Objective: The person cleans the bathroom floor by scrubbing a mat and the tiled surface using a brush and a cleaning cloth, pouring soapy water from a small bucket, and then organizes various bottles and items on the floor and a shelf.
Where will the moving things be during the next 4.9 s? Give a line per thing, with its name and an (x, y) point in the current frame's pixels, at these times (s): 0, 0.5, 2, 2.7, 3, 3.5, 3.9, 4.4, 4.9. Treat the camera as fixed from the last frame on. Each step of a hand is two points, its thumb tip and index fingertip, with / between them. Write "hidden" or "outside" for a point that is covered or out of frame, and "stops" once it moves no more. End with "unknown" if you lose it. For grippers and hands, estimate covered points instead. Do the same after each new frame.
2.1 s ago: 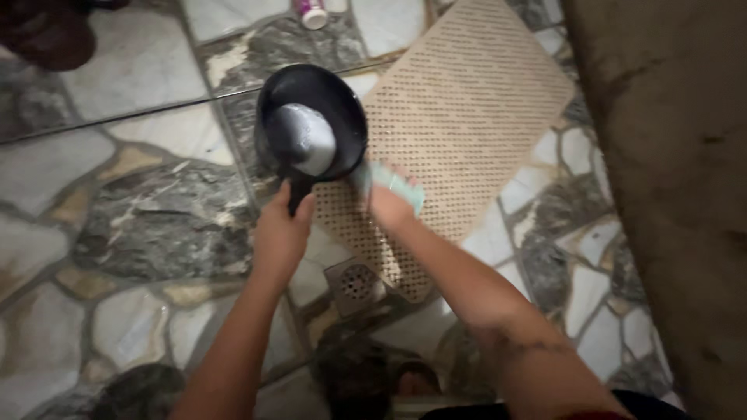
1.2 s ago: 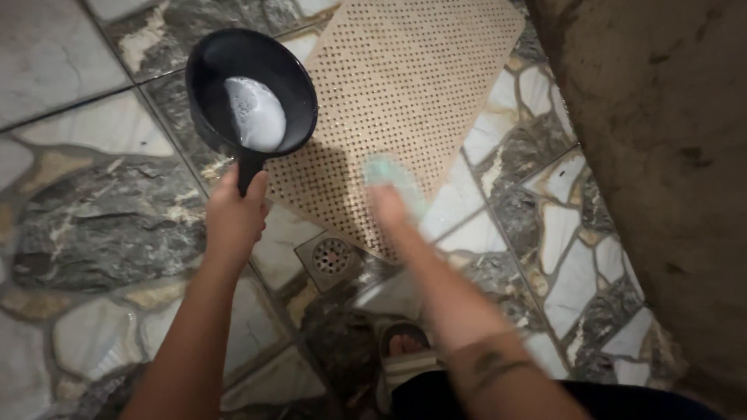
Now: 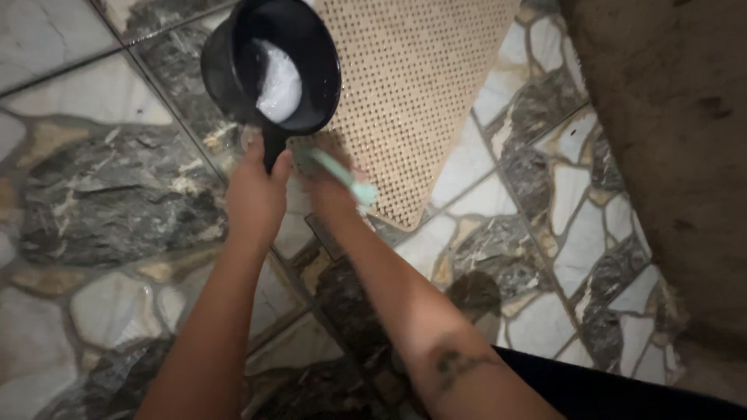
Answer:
black plastic water dipper: (273, 70) (279, 60) (287, 67) (211, 57) (194, 62) (173, 56) (162, 58) (163, 53) (180, 48)
mint green scrub brush: (334, 174) (386, 203) (427, 217) (376, 165) (390, 145) (344, 114) (306, 122) (304, 138) (286, 157)
left hand: (287, 151)/(261, 133) (284, 143)/(266, 118) (286, 153)/(266, 128) (224, 144)/(223, 144) (209, 146)/(212, 146) (185, 144)/(181, 138) (176, 143)/(175, 142) (183, 139)/(181, 140) (199, 133)/(188, 128)
right hand: (299, 176)/(313, 140) (350, 207)/(375, 177) (398, 218)/(408, 192) (349, 178)/(349, 173) (358, 149)/(375, 129) (312, 127)/(321, 79) (280, 144)/(277, 111) (286, 170)/(285, 128) (265, 177)/(255, 129)

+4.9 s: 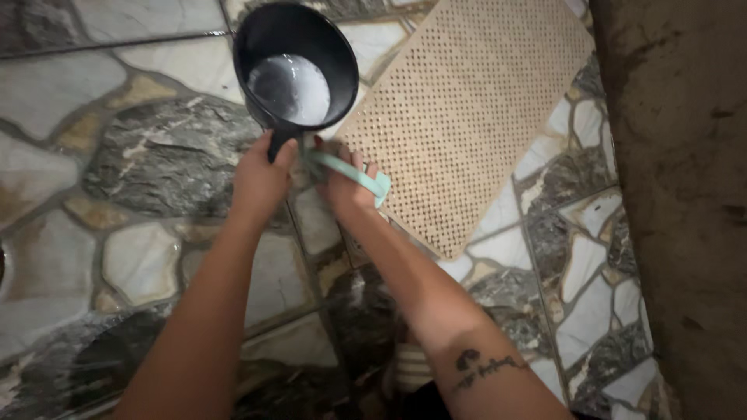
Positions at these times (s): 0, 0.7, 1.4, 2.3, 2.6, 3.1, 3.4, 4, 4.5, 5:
black plastic water dipper: (295, 70) (291, 75) (389, 85) (436, 89) (423, 85) (423, 90) (410, 73) (409, 88) (413, 93) (413, 93)
mint green scrub brush: (348, 173) (390, 209) (475, 244) (479, 185) (445, 155) (445, 186) (518, 220) (509, 248) (496, 242) (484, 214)
left hand: (294, 142)/(281, 136) (290, 146)/(284, 141) (373, 147)/(361, 133) (411, 159)/(396, 136) (407, 144)/(392, 124) (409, 155)/(395, 135) (392, 140)/(388, 137) (391, 156)/(387, 149) (395, 161)/(390, 148) (393, 163)/(390, 149)
right hand: (326, 187)/(328, 144) (355, 211)/(373, 172) (451, 233)/(481, 216) (450, 182)/(459, 174) (419, 153)/(434, 132) (439, 183)/(462, 166) (501, 210)/(518, 198) (470, 233)/(475, 223) (472, 235)/(473, 226) (460, 208)/(467, 198)

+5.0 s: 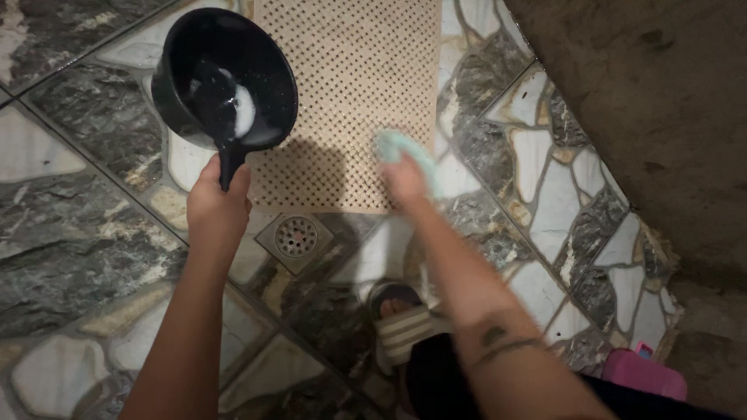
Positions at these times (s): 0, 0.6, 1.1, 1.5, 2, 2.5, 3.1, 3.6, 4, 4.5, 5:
black plastic water dipper: (225, 83) (235, 77) (316, 93) (305, 80) (304, 79) (301, 78) (289, 79) (235, 95) (89, 109) stops
mint green scrub brush: (405, 160) (442, 166) (436, 153) (404, 204) (380, 200) (354, 203) (399, 202) (328, 182) (413, 174) (441, 186) (398, 195)
left hand: (247, 170)/(242, 154) (262, 160)/(252, 146) (328, 168)/(307, 148) (311, 162)/(301, 152) (315, 163)/(305, 147) (309, 160)/(304, 146) (299, 161)/(295, 146) (246, 170)/(249, 172) (119, 190)/(133, 200) (266, 204)/(264, 206) (254, 196)/(238, 204)
right hand: (378, 166)/(382, 152) (418, 166)/(423, 158) (410, 156)/(419, 141) (374, 213)/(382, 184) (357, 214)/(360, 185) (334, 228)/(334, 199) (370, 208)/(379, 178) (296, 201)/(304, 170) (392, 171)/(408, 158) (423, 175)/(439, 163) (374, 200)/(389, 173)

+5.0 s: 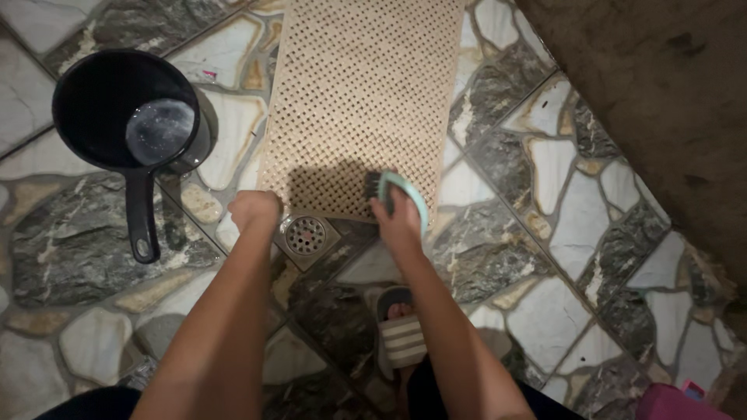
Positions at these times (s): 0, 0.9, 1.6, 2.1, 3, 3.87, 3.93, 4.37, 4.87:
mint green scrub brush: (397, 198) (300, 79) (282, 132) (340, 110) (377, 149) (369, 154) (413, 164) (289, 140) (282, 138)
left hand: (266, 195)/(252, 202) (297, 230)/(280, 194) (299, 216)/(279, 188) (295, 230)/(277, 189) (286, 214)/(282, 186) (279, 213)/(278, 187) (280, 213)/(278, 187) (300, 227)/(281, 186) (292, 214)/(282, 187)
right hand: (372, 202)/(390, 177) (279, 99)/(278, 68) (276, 161)/(260, 131) (321, 130)/(324, 125) (357, 163)/(356, 153) (344, 171)/(340, 149) (378, 169)/(376, 146) (276, 164)/(267, 124) (277, 145)/(284, 121)

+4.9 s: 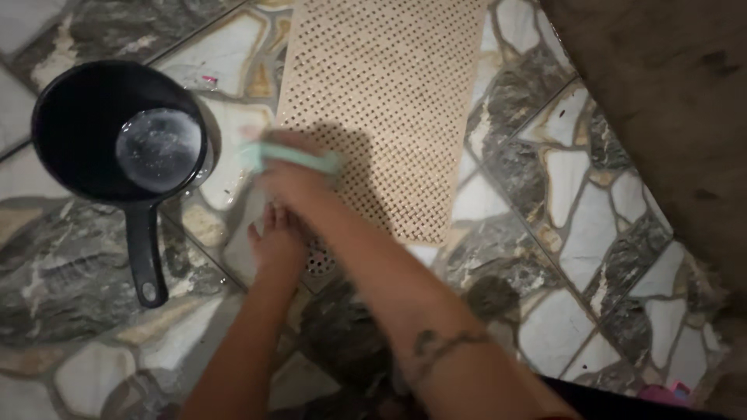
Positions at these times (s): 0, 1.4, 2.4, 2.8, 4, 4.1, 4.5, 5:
mint green scrub brush: (292, 157) (444, 218) (458, 249) (463, 238) (474, 176) (457, 175) (382, 209) (371, 128)
beige perforated bath mat: (376, 105) (376, 105) (376, 105) (385, 103) (362, 136) (363, 136) (355, 132) (348, 108)
left hand: (302, 237)/(291, 208) (283, 238)/(288, 208) (361, 236)/(367, 208) (363, 239)/(369, 210) (306, 210)/(315, 211) (296, 202)/(294, 207) (294, 203)/(287, 178) (314, 237)/(287, 201)
right hand: (286, 165)/(293, 138) (399, 223)/(417, 184) (465, 229)/(453, 226) (480, 216)/(457, 215) (476, 149)/(460, 147) (452, 150)/(440, 147) (349, 210)/(363, 175) (339, 137)/(350, 103)

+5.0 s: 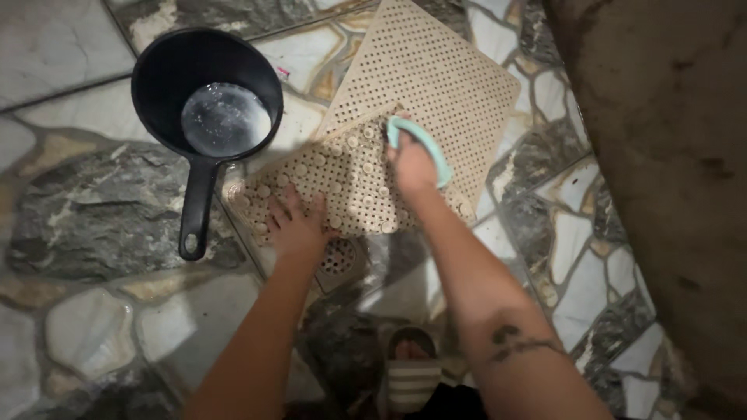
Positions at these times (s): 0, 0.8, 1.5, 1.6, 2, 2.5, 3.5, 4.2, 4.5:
mint green scrub brush: (418, 148) (359, 152) (387, 124) (314, 172) (389, 125) (351, 127) (336, 152) (365, 159) (349, 171)
left hand: (339, 235)/(322, 196) (328, 229)/(326, 199) (326, 232)/(328, 197) (324, 222)/(323, 191) (326, 228)/(330, 193) (325, 239)/(329, 194) (327, 226)/(329, 193) stops
right hand: (387, 150)/(403, 122) (343, 173)/(337, 138) (349, 150)/(353, 124) (312, 176)/(312, 150) (360, 140)/(365, 115) (324, 147)/(310, 119) (324, 156)/(325, 122) (341, 179)/(340, 154) (338, 182)/(340, 165)

